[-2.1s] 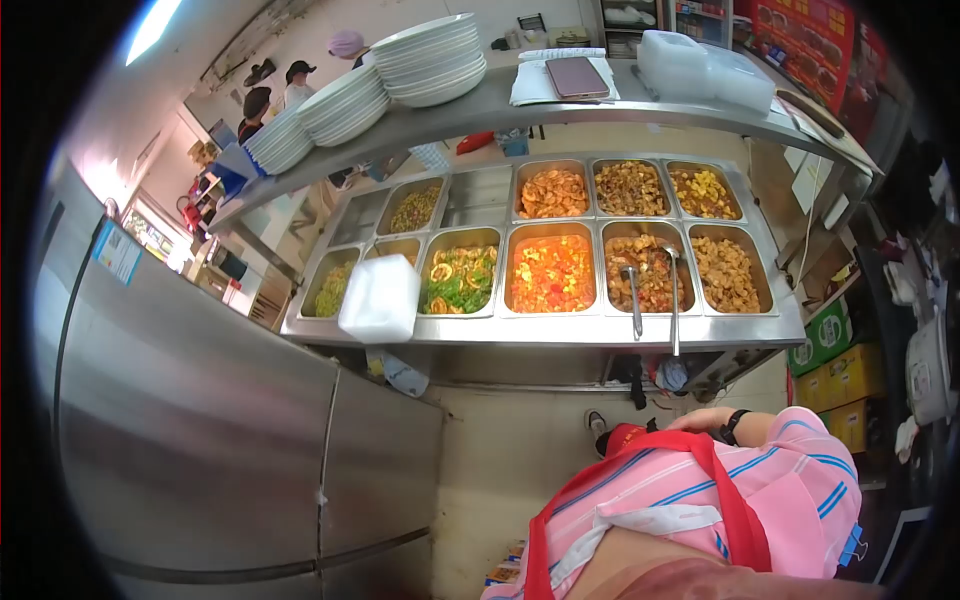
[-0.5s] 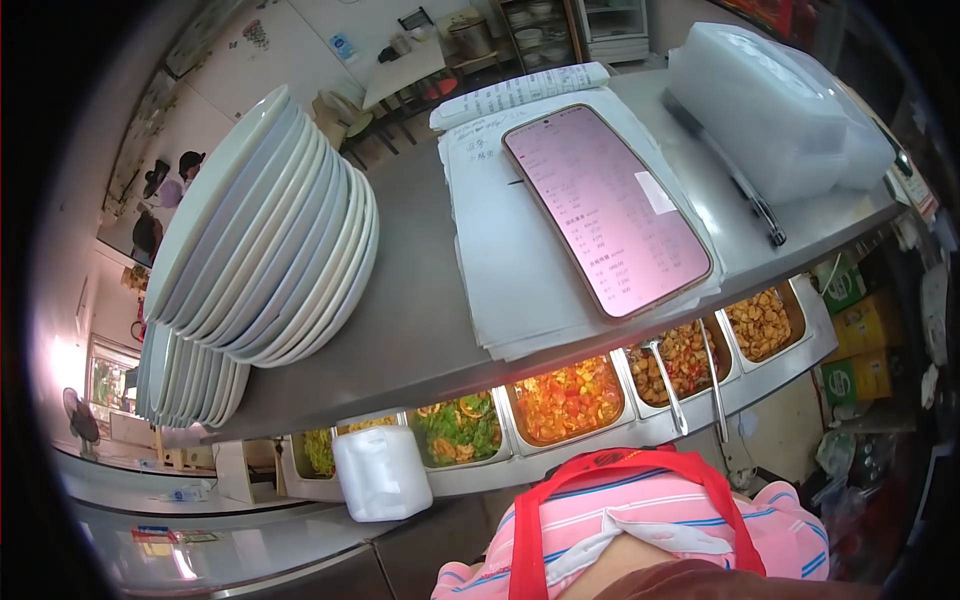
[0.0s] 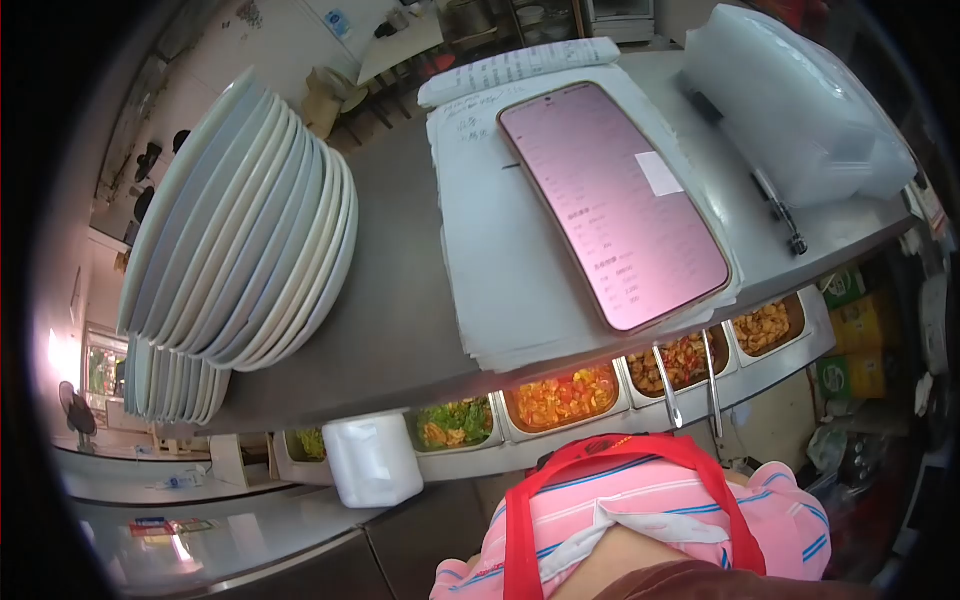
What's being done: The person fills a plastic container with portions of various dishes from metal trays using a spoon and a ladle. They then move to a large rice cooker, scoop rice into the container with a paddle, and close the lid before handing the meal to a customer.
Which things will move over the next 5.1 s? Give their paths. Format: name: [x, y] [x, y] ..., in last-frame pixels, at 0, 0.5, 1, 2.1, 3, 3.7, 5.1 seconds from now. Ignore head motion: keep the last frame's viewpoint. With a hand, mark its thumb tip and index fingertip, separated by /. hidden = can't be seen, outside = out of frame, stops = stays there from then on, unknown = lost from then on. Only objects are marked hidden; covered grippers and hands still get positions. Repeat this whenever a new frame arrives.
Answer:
short steel ladle: [665, 384] [665, 384] [665, 384] [665, 384] [665, 384] [655, 367] [536, 339]
right hand: [718, 484]/[720, 484] [720, 453]/[722, 452] [701, 444]/[703, 442] [704, 471]/[705, 469] [707, 476]/[708, 474] [675, 429]/[664, 421] [551, 357]/[548, 351]

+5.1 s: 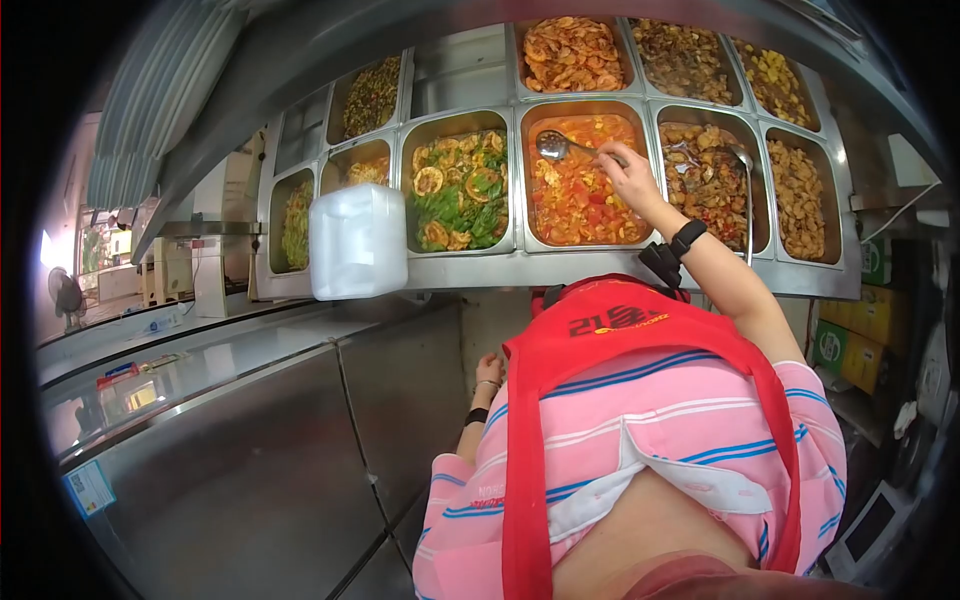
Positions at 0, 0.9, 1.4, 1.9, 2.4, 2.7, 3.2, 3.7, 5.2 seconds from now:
clear plastic compartment container: hidden hidden hidden hidden [357, 238] [357, 238] [313, 244] [378, 212] [532, 167]
short steel ladle: [582, 150] [634, 154] [641, 183] [625, 194] [615, 181] [624, 212] [669, 223] stops
long-handled steel serving spoon: [749, 210] [749, 210] [749, 210] [749, 210] [749, 210] [749, 210] [755, 213] [768, 214] [739, 188]
left hand: [499, 357]/[494, 351] [504, 353]/[501, 349] [499, 345]/[497, 341] [347, 325]/[358, 325] [351, 287]/[351, 303] [351, 290]/[355, 303] [324, 296]/[325, 293] [380, 268]/[374, 253] [497, 209]/[504, 188]
right hand: [602, 161]/[600, 156] [717, 174]/[710, 169] [719, 193]/[712, 187] [643, 225]/[636, 217] [648, 229]/[639, 221] [663, 259]/[640, 245] [751, 271]/[761, 242] [771, 281]/[777, 255] [741, 242]/[740, 219]

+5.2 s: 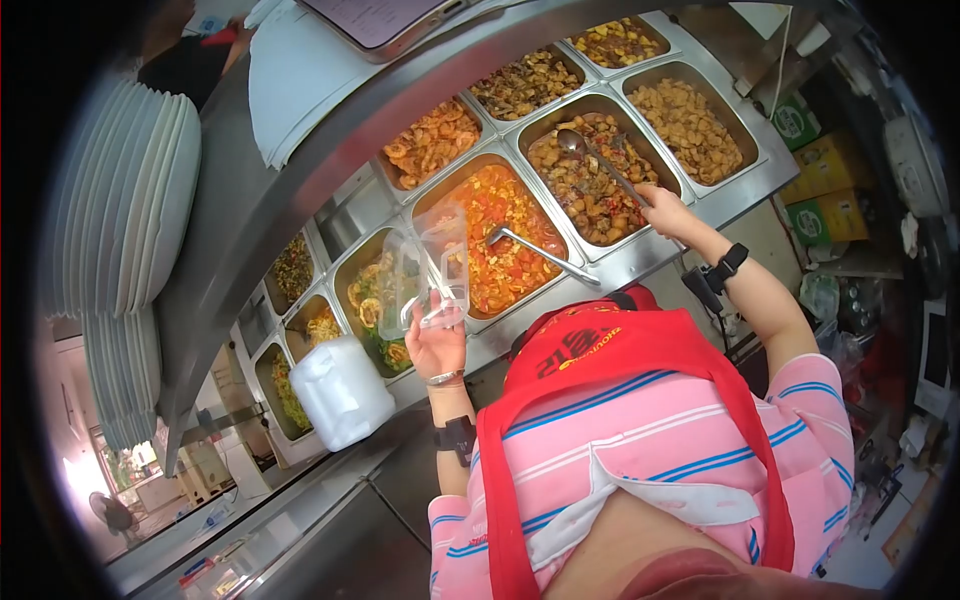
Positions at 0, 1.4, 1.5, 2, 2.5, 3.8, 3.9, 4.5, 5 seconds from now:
clear plastic compartment container: [425, 273] [483, 192] [498, 179] [518, 167] [471, 196] [410, 325] [415, 319] [434, 285] [433, 295]
short steel ladle: [542, 253] [542, 253] [542, 253] [542, 253] [542, 253] [505, 235] [504, 234] [441, 274] [512, 247]
long-handled steel serving spoon: [610, 169] [653, 182] [655, 179] [601, 179] [633, 186] [595, 210] stops
left hand: [416, 324]/[413, 304] [500, 230]/[482, 215] [515, 216]/[519, 205] [528, 212]/[509, 194] [455, 235]/[470, 222] [393, 381]/[409, 349] [394, 376]/[411, 344] [406, 343]/[426, 313] [406, 353]/[423, 323]
right hand: [647, 213]/[636, 191] [691, 201]/[673, 192] [697, 203]/[674, 189] [670, 263]/[657, 226] [679, 242]/[668, 220] [548, 188]/[538, 195] [551, 185]/[542, 191] [529, 261]/[514, 257] [547, 243]/[540, 237]

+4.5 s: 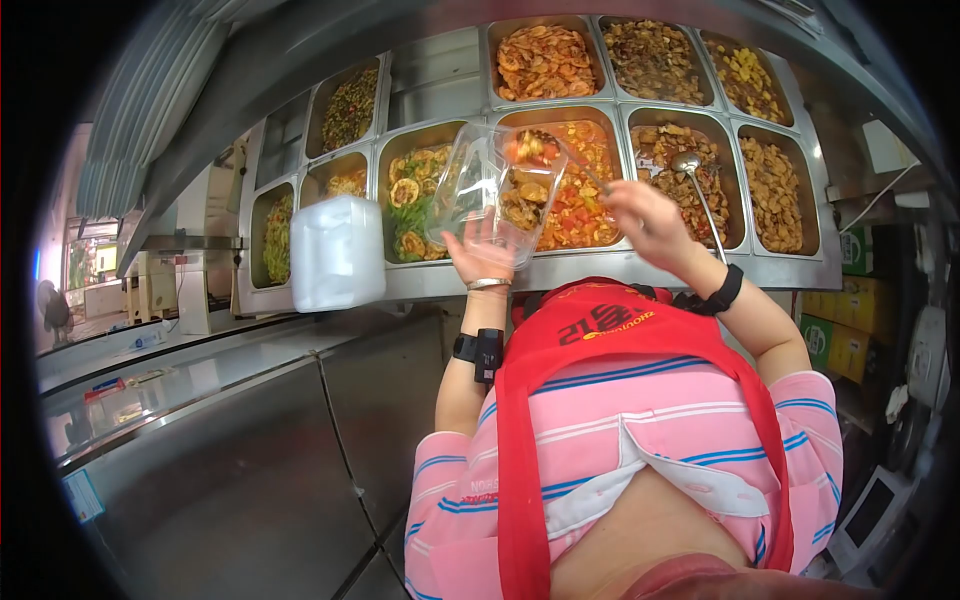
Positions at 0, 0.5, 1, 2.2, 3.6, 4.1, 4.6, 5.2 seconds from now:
clear plastic compartment container: [498, 192] [490, 202] [483, 207] [501, 190] [474, 194] [469, 197] [472, 201] [486, 197]
short steel ladle: [579, 165] [616, 192] [618, 191] [592, 150] [618, 177] [590, 182] [622, 148] [572, 162]
left hand: [440, 232]/[474, 215] [433, 243]/[464, 223] [428, 249]/[459, 229] [440, 230]/[472, 209] [420, 243]/[451, 218] [415, 246]/[446, 221] [418, 245]/[448, 223] [426, 240]/[460, 219]
right hand: [621, 212]/[612, 201] [626, 212]/[621, 203] [626, 197]/[621, 191] [641, 189]/[632, 180] [636, 203]/[631, 196] [612, 195]/[605, 192] [673, 168]/[659, 162] [629, 224]/[619, 215]

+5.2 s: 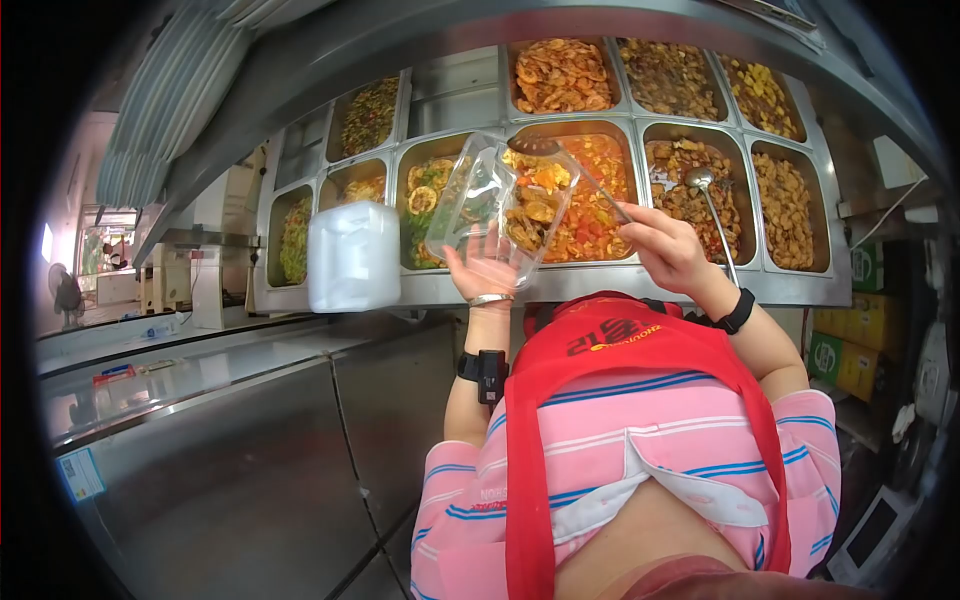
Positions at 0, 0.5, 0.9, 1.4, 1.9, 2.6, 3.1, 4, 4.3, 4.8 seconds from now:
clear plastic compartment container: [502, 208] [464, 213] [368, 229] [328, 253] [264, 250] [258, 238] [257, 232] [255, 217] [250, 206] [250, 196]
short steel ladle: [586, 177] [627, 242] [628, 222] stops
long-handled steel serving spoon: [718, 228] [718, 228] [722, 232] [730, 192] [470, 139] [335, 149] [324, 148] [319, 152] [313, 149] [316, 131]
left hand: [442, 248]/[476, 229] [411, 270]/[440, 238] [342, 306]/[363, 267] [309, 326]/[324, 288] [252, 305]/[265, 276] [251, 288]/[261, 266] [245, 273]/[260, 252] [240, 253]/[256, 235] [236, 241]/[252, 224] [234, 227]/[252, 211]
right hand: [640, 240]/[630, 230] [671, 282]/[654, 270] [734, 298]/[739, 271] [735, 266]/[739, 243] [541, 195]/[535, 164] [371, 154]/[372, 141] [355, 150]/[355, 138] [339, 142]/[350, 138] [336, 137]/[342, 138] [348, 114]/[352, 114]

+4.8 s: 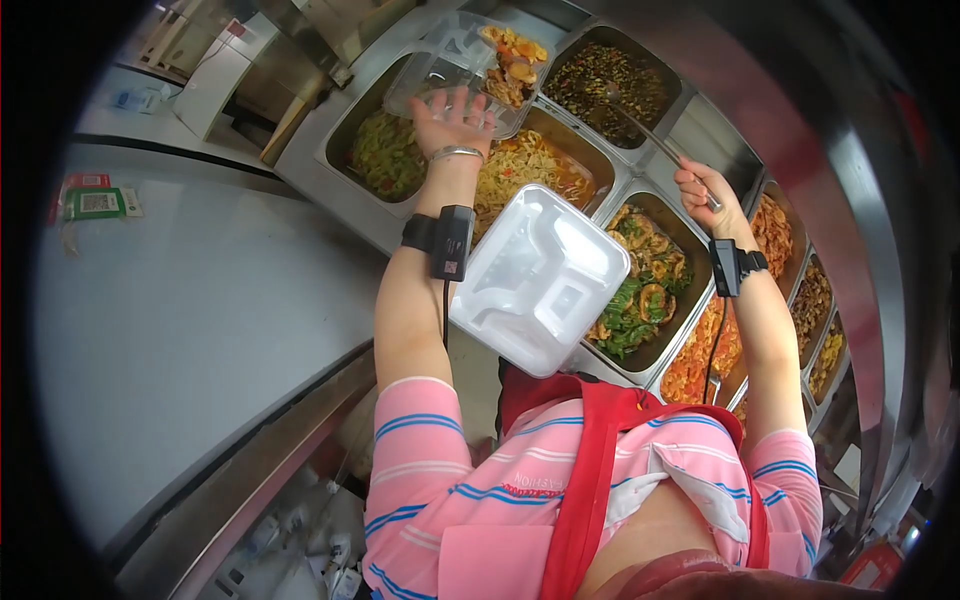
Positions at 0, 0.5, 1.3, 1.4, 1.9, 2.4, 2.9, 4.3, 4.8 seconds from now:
clear plastic compartment container: [468, 75] [516, 58] [482, 49] [473, 51] [470, 45] [505, 45] [667, 134] [763, 455] [762, 451]
long-handled steel serving spoon: [654, 139] [683, 145] [638, 122] [627, 122] [635, 127] [708, 133] [738, 270] [744, 512] [750, 500]
left hand: [411, 99]/[443, 91] [455, 69]/[489, 69] [414, 78]/[455, 78] [403, 84]/[445, 79] [394, 82]/[441, 75] [423, 69]/[472, 67] [549, 99]/[614, 97] [766, 423]/[754, 434] [749, 412]/[738, 410]
right hand: [685, 158]/[690, 168] [750, 235]/[732, 204] [666, 167]/[660, 144] [646, 169]/[646, 148] [655, 144]/[646, 137] [762, 218]/[741, 188] [753, 400]/[772, 362] [700, 546]/[716, 540] [708, 533]/[719, 525]

